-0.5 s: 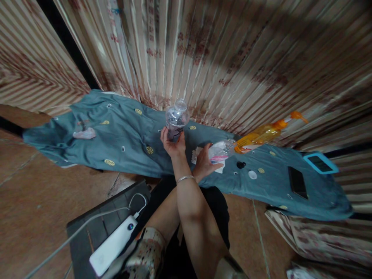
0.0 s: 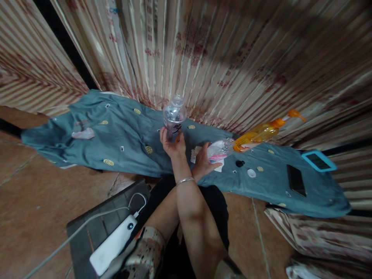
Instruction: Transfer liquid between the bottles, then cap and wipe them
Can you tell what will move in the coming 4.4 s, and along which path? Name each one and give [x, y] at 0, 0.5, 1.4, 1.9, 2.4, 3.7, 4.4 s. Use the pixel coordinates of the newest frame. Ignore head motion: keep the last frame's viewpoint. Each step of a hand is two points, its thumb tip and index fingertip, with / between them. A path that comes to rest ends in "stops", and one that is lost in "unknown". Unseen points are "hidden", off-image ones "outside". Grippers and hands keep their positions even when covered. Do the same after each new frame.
black bottle cap: [239, 164] [239, 164] [236, 163] [242, 139] [233, 139] stops
right hand: [181, 133]/[164, 129] [234, 185]/[220, 179] [236, 166]/[234, 159] [241, 145]/[238, 135] [236, 144]/[229, 139] [232, 144]/[225, 131] [229, 144]/[225, 133]

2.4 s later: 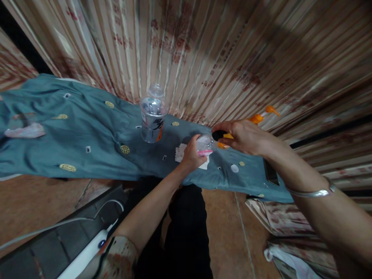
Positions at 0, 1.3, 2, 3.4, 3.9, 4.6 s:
right hand: [221, 140]/[214, 136] [217, 140]/[209, 128] [214, 140]/[209, 129] [212, 140]/[215, 130] [210, 139]/[222, 137] [223, 130]/[221, 134]

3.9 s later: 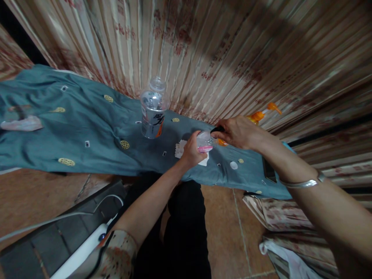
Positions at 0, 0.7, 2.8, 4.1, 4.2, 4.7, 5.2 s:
white tissue: [182, 150] [182, 150] [207, 142] [213, 143] [212, 143] [216, 144] [219, 144]
left hand: [205, 154]/[201, 132] [203, 153]/[200, 132] [204, 151]/[201, 137] [206, 139]/[204, 139] [206, 139]/[204, 139] [208, 144]/[204, 137] [214, 151]/[206, 138]
right hand: [211, 136]/[223, 133] [223, 126]/[221, 131] [208, 144]/[219, 138] [220, 141]/[213, 136] [221, 140]/[214, 136] unknown

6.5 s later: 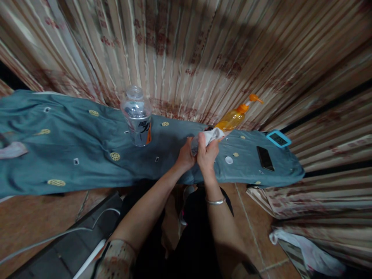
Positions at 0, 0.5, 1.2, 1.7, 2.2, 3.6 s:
small clear bottle with pink label: [196, 144] [197, 144] [193, 143] [182, 139] [185, 141] [187, 141]
black bottle cap: [209, 129] [206, 133] [198, 132] [186, 125] [192, 127] [192, 129]
white tissue: [212, 136] [211, 143] [208, 143] [195, 145] [183, 170] [203, 144]
left hand: [204, 152]/[198, 144] [200, 154]/[197, 144] [198, 152]/[192, 140] [192, 146]/[183, 138] [192, 147]/[183, 136] [195, 147]/[186, 139]
right hand: [202, 135]/[202, 138] [201, 143]/[203, 139] [206, 142]/[199, 137] [197, 141]/[186, 144] [186, 150]/[178, 146] [203, 146]/[196, 144]

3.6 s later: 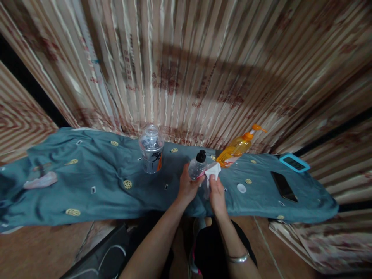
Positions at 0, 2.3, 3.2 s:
black bottle cap: [201, 157] [212, 162] [201, 157]
white tissue: [213, 171] [202, 206] hidden
right hand: [213, 174]/[205, 171] [201, 180]/[198, 189] unknown

